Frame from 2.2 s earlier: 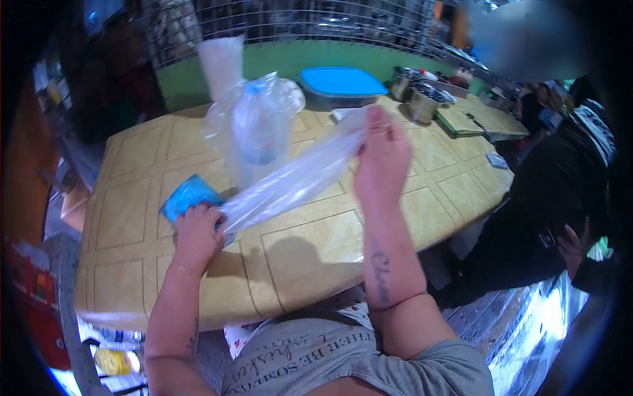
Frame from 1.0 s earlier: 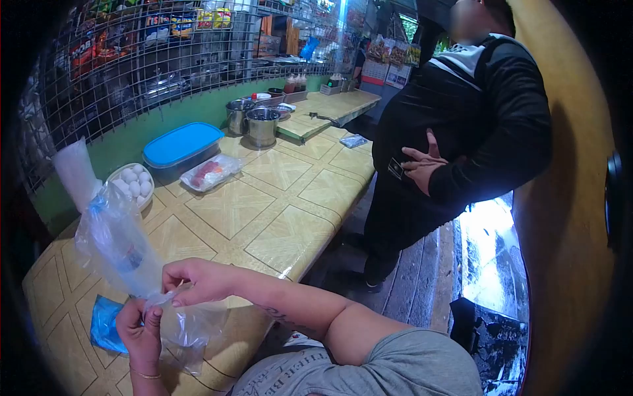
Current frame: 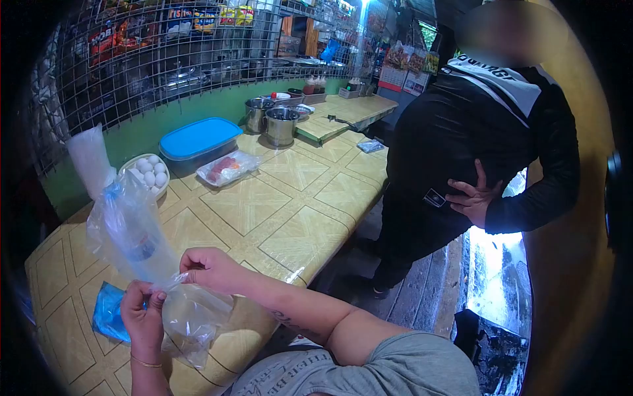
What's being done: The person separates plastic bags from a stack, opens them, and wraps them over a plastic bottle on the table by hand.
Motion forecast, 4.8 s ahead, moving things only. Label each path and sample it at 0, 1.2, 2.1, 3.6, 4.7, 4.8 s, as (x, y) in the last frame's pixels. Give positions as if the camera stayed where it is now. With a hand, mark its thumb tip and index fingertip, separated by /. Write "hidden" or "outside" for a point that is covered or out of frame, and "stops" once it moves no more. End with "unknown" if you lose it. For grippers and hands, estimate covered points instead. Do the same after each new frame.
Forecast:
clear plastic bag: (193, 319) (192, 320) (215, 261) (195, 295) (177, 312) (177, 298)
left hand: (163, 291)/(155, 295) (170, 298)/(162, 295) (169, 298)/(163, 298) (158, 295)/(149, 300) (144, 315)/(125, 267) (152, 308)/(141, 267)
right hand: (183, 281)/(185, 274) (182, 282)/(182, 275) (258, 195)/(259, 198) (208, 248)/(207, 244) (179, 227)/(172, 232) (194, 183)/(174, 194)

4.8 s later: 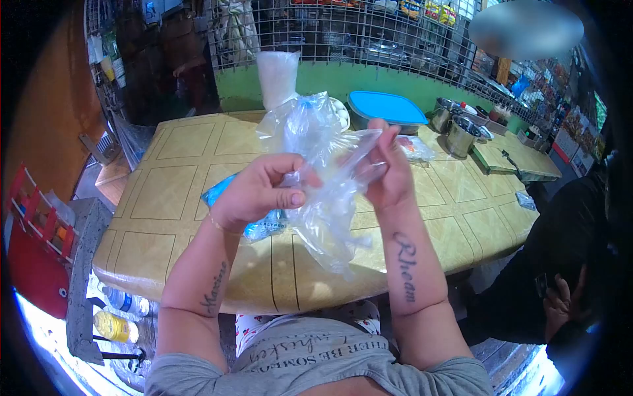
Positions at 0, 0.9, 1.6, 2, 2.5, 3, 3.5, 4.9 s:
clear plastic bag: (328, 206) (306, 152) (306, 152) (301, 143) (299, 120) stops
clear plastic bag: hidden hidden hidden hidden hidden hidden (280, 186) (310, 181)
left hand: (300, 200)/(311, 166) (271, 161)/(268, 158) (272, 183)/(257, 178) (261, 219)/(259, 205) (265, 211)/(261, 198) (259, 207)/(255, 193) (246, 218)/(241, 202) (328, 152)/(320, 135)
right hand: (397, 129)/(374, 129) (340, 158)/(346, 153) (338, 159)/(324, 149) (296, 194)/(312, 163) (276, 209)/(272, 203) (272, 227)/(270, 227) (299, 179)/(303, 179) (336, 169)/(331, 166)

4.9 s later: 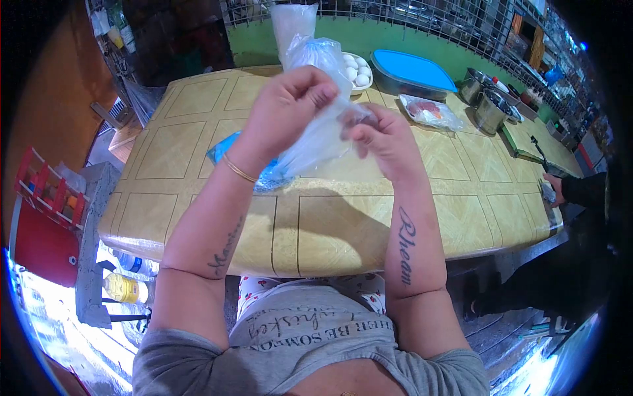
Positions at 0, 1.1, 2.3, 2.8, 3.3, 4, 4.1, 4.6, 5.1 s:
clear plastic bag: (318, 137) (307, 137) (308, 162) (339, 55) (324, 95) (324, 70) stops
left hand: (341, 102)/(332, 83) (278, 128)/(280, 119) (274, 166)/(286, 133) (263, 40)/(278, 36) (297, 141)/(297, 134) (252, 165)/(244, 162) (251, 162)/(244, 159) (264, 168)/(269, 164) (274, 175)/(271, 164)
right hand: (350, 124)/(345, 120) (368, 102)/(379, 100) (320, 144)/(314, 121) (374, 56)/(365, 43) (345, 113)/(355, 98) (269, 185)/(264, 176) (271, 182)/(267, 175) (282, 179)/(278, 179) (278, 172)/(274, 168)

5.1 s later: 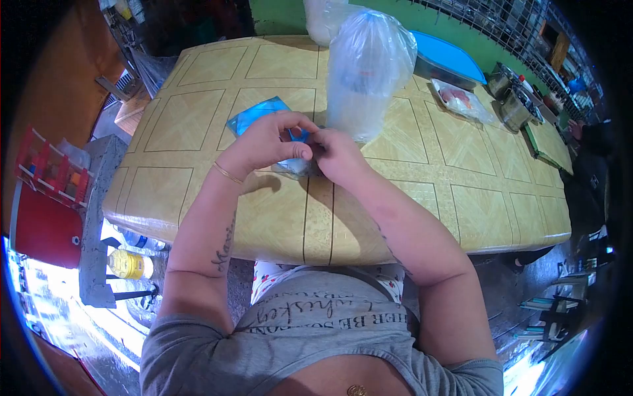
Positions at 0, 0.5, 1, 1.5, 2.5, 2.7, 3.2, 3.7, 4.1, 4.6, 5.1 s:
clear plastic bag: hidden (332, 114) (337, 114) (324, 101) (331, 106) (342, 119) (341, 123) (345, 102) (357, 135) (375, 42) (350, 62)
clear plastic bag: hidden hidden hidden hidden hidden hidden hidden hidden hidden (355, 103) (328, 186)
left hand: (313, 152)/(308, 139) (295, 125)/(298, 108) (297, 67)/(297, 71) (252, 78)/(258, 81) (204, 79)/(211, 78) (177, 80)/(167, 76) (350, 135)/(341, 126) (306, 102)/(291, 67) (345, 166)/(340, 161) (308, 9)/(323, 4) (331, 115)/(325, 103)
right hand: (311, 147)/(307, 143) (399, 87)/(390, 73) (383, 120)/(375, 104) (396, 95)/(387, 93) (437, 93)/(431, 89) (425, 98)/(421, 88) (359, 126)/(363, 104) (417, 94)/(410, 80) (396, 138)/(395, 126) (456, 39)/(442, 20) (380, 129)/(374, 120)

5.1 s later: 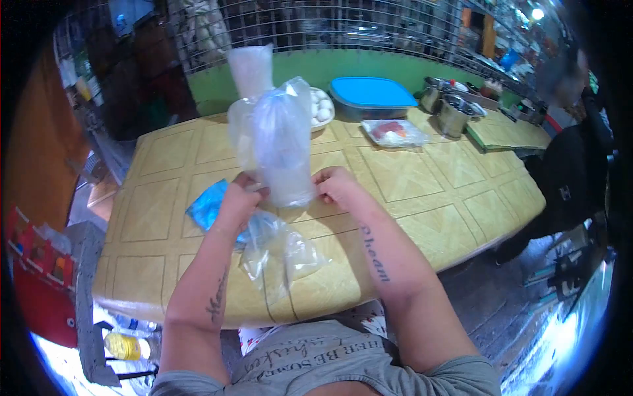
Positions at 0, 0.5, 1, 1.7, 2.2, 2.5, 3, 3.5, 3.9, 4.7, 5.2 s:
clear plastic bag: (279, 253) (287, 248) (292, 254) (273, 238) (270, 220) (275, 234) (330, 186) (312, 186) (291, 199) (292, 195) (268, 188)
left hand: (267, 192)/(261, 180) (273, 193)/(267, 179) (287, 215)/(262, 166) (267, 186)/(267, 187) (246, 177)/(255, 184) (272, 198)/(269, 199) (272, 218)/(271, 210) (269, 193)/(270, 193) (266, 193)/(265, 191) (268, 202)/(252, 205) (250, 198)/(245, 177)
right hand: (316, 189)/(309, 183) (271, 221)/(276, 183) (271, 201)/(276, 193) (287, 176)/(298, 179) (306, 163)/(311, 155) (285, 184)/(286, 169) (384, 127)/(383, 130) (379, 133)/(374, 139) (317, 157)/(327, 153) (327, 158)/(321, 153) (278, 217)/(281, 208)

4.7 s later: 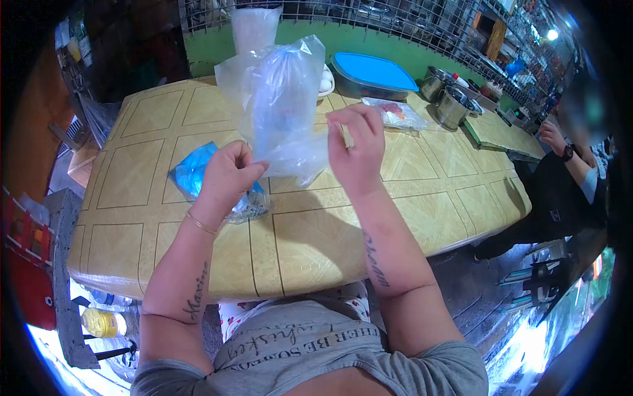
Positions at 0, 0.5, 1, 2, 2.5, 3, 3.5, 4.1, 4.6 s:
clear plastic bag: (295, 160) (269, 150) (281, 161) (283, 113) (283, 103) (285, 110) stops
left hand: (264, 166)/(246, 169) (250, 158)/(243, 135) (257, 164)/(262, 142) (209, 53)/(222, 61) (247, 105)/(253, 99) (265, 162)/(259, 141) (268, 132)/(254, 110) (264, 146)/(255, 129) (230, 183)/(222, 172)
right hand: (337, 124)/(333, 118) (276, 184)/(281, 173) (296, 175)/(300, 164) (357, 57)/(339, 51) (322, 117)/(315, 105) (311, 168)/(306, 160) (296, 130)/(312, 102) (287, 156)/(298, 136) (308, 140)/(320, 124)

